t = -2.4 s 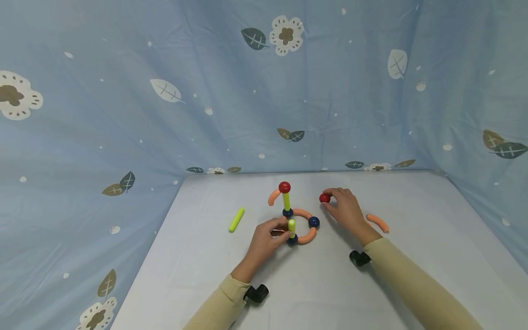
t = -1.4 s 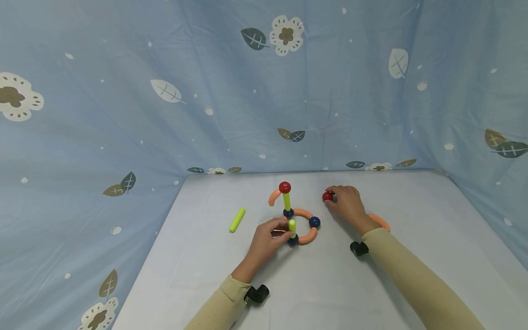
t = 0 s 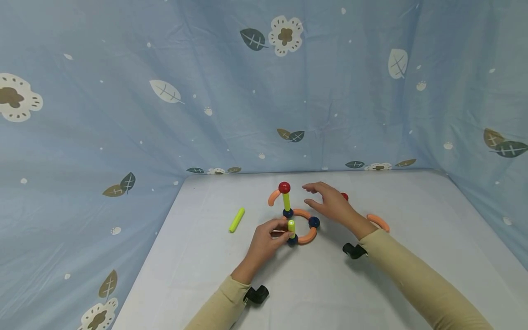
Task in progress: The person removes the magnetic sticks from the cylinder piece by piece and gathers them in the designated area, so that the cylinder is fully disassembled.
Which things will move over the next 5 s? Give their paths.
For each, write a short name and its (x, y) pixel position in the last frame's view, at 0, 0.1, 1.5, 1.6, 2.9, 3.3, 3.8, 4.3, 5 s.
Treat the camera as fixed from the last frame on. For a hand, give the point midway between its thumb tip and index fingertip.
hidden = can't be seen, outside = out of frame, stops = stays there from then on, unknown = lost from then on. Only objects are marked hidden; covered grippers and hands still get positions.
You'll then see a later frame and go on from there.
right hand: (303, 196) (300, 194) (285, 189) (285, 189) (296, 194) (301, 212) (298, 237) (293, 240) (291, 240)

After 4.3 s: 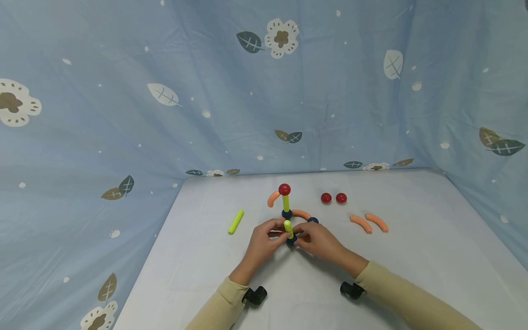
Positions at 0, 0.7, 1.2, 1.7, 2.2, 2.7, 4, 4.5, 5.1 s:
lime green straight magnetic stick: (289, 229) (289, 229) (290, 230) (280, 224) (259, 221) (249, 224) (244, 223) stops
left hand: (288, 231) (288, 233) (288, 234) (278, 228) (259, 226) (247, 224) (241, 227) stops

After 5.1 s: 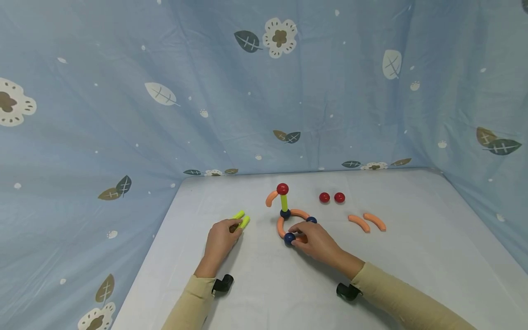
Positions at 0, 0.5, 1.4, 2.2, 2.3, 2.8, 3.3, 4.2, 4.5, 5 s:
orange curved magnetic stick: (271, 198) (271, 198) (271, 198) (271, 196) (272, 196) (273, 201) (274, 202) (262, 213) (255, 220) (248, 226)
left hand: (240, 228) (240, 226) (253, 210) (269, 197) (270, 197) (272, 199) (273, 200) (261, 211) (254, 219) (248, 222)
right hand: (289, 241) (293, 236) (293, 200) (280, 193) stops

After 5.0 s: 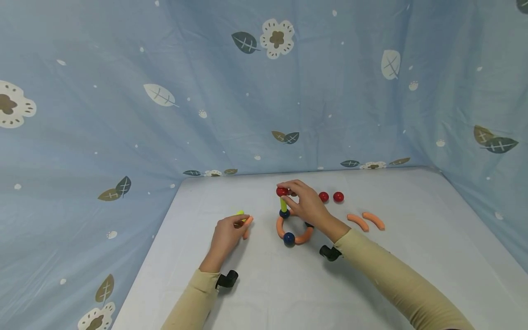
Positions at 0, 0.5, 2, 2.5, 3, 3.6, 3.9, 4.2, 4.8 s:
red magnetic ball: (282, 191) (282, 191) (282, 191) (283, 192) (283, 192) (297, 189) (306, 190) (310, 193) (310, 196)
left hand: (247, 222) (250, 228) (269, 205) (282, 200) stops
right hand: (278, 194) (279, 193) (279, 193) (279, 193) (280, 194) (294, 190) (303, 192) (307, 195) (308, 197)

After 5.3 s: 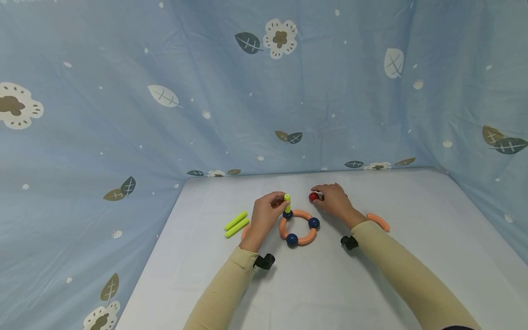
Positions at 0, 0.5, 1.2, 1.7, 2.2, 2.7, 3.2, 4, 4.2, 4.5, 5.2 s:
lime green straight magnetic stick: (288, 204) (287, 203) (287, 203) (287, 202) (286, 201) (287, 202) (288, 203) (279, 200) (276, 202) (265, 203) (239, 210)
left hand: (288, 200) (288, 201) (286, 200) (286, 203) (286, 206) (287, 208) (288, 209) (278, 207) (273, 208) (262, 208) (235, 213)
right hand: (313, 197) (313, 197) (300, 206) (291, 215) stops

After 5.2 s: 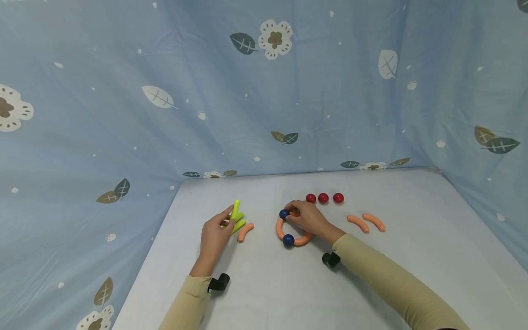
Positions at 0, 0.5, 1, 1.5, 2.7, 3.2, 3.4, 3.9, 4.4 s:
lime green straight magnetic stick: (235, 211) (219, 220) (213, 225) stops
left hand: (231, 214) (213, 223) (207, 230) (207, 231) (210, 224) (241, 227) (257, 231) (285, 240) (291, 242)
right hand: (284, 216) (284, 216) (284, 216) (284, 216) (299, 222) (302, 232) (300, 239) (295, 246) (295, 245)

